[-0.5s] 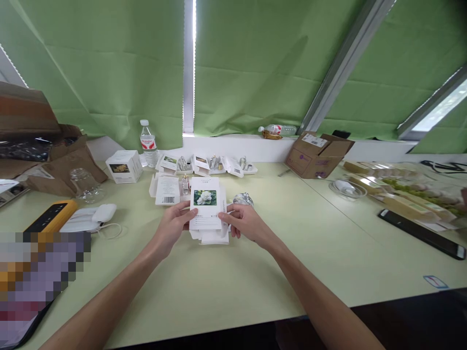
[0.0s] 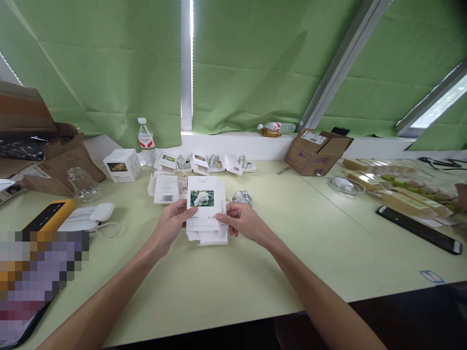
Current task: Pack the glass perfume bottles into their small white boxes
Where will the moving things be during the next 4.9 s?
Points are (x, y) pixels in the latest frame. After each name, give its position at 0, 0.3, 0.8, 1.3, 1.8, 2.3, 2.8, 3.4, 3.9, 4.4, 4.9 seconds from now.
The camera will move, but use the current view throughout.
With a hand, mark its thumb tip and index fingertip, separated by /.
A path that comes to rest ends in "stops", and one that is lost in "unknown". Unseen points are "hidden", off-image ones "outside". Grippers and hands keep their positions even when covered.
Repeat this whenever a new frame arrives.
small white box with white flower picture: (204, 206) (205, 206) (204, 206) (208, 204) (206, 203) (206, 208) (207, 212) (210, 214) (214, 210) (213, 209) (208, 207)
left hand: (199, 206)/(201, 199) (200, 206)/(202, 201) (201, 206)/(202, 203) (202, 207)/(203, 199) (202, 208)/(198, 196) (211, 219)/(200, 197) (208, 216)/(195, 195) (208, 214)/(220, 209) (199, 205)/(213, 208) (198, 203)/(204, 202) (199, 205)/(201, 203)
right hand: (218, 216)/(222, 221) (219, 212)/(220, 220) (221, 211)/(219, 214) (223, 208)/(219, 210) (223, 207)/(221, 212) (222, 211)/(219, 218) (221, 210)/(213, 212) (218, 214)/(211, 211) (219, 212)/(212, 210) (220, 210)/(216, 211) (218, 217)/(214, 208)

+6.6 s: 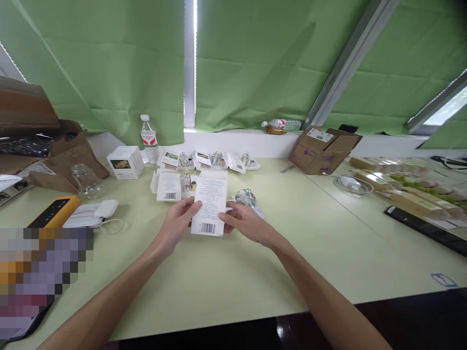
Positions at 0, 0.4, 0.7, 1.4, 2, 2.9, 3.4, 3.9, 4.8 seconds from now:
small white box with white flower picture: (209, 204) (211, 201) (211, 207) (209, 214) (212, 214) (214, 205) (207, 203) (208, 206) (208, 209)
left hand: (202, 202)/(204, 202) (206, 206)/(203, 203) (211, 212)/(203, 209) (215, 218)/(213, 207) (210, 210)/(207, 213) (204, 205)/(211, 202) (195, 198)/(201, 197) (198, 199)/(203, 197) (197, 199)/(206, 199)
right hand: (221, 215)/(215, 209) (224, 208)/(222, 197) (224, 210)/(227, 197) (218, 218)/(220, 213) (216, 223)/(218, 216) (229, 200)/(219, 202) (228, 207)/(219, 192) (225, 215)/(214, 199) (223, 226)/(214, 199)

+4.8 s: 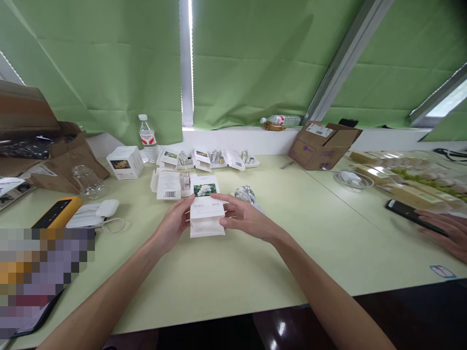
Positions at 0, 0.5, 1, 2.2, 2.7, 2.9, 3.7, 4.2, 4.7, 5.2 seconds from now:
left hand: (196, 197)/(205, 197) (196, 198)/(205, 197) (194, 197)/(205, 198) (197, 198)/(194, 186) (198, 199)/(196, 185) (198, 198)/(202, 187) (206, 213)/(205, 188) (205, 213)/(204, 190) (206, 214)/(207, 194) (212, 229)/(209, 190)
right hand: (222, 223)/(212, 197) (221, 227)/(213, 198) (221, 226)/(213, 198) (223, 219)/(215, 197) (224, 218)/(217, 193) stops

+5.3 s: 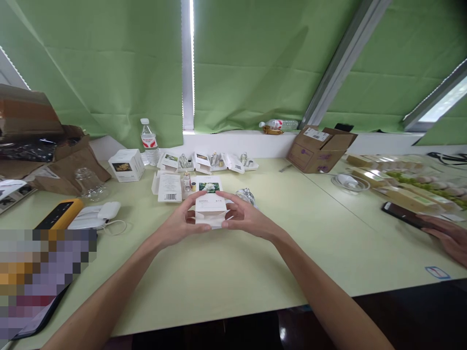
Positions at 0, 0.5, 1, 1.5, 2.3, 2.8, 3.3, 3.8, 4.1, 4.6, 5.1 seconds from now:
left hand: (211, 227)/(208, 192) (209, 216)/(207, 195) (208, 214)/(208, 196) (208, 215)/(209, 197) (208, 214)/(210, 198) (208, 219)/(210, 197) (209, 221)/(210, 197) stops
right hand: (224, 224)/(218, 194) (223, 222)/(217, 196) (224, 216)/(216, 197) (223, 217)/(217, 196) (224, 215)/(217, 197) (224, 220)/(217, 197) stops

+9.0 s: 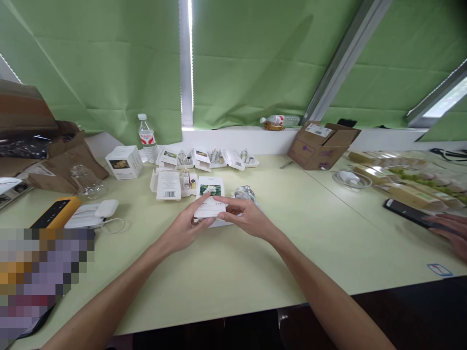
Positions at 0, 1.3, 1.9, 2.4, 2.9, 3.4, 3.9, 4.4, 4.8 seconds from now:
small white box with white flower picture: (211, 200) (210, 199) (215, 207) (212, 209) (209, 221) (206, 229) (195, 239) (188, 242) (173, 241)
left hand: (213, 218)/(210, 194) (210, 212)/(203, 188) (213, 215)/(207, 189) (207, 208)/(190, 182) (207, 209)/(196, 190) (204, 216)/(194, 194) (202, 217)/(194, 196) (205, 229)/(202, 205) (190, 228)/(204, 208)
right hand: (220, 215)/(214, 200) (220, 215)/(222, 187) (223, 207)/(214, 213) (223, 211)/(218, 196) (221, 213)/(215, 204) (220, 219)/(215, 206) (219, 235)/(206, 223) (228, 205)/(223, 211) (246, 194)/(250, 181)

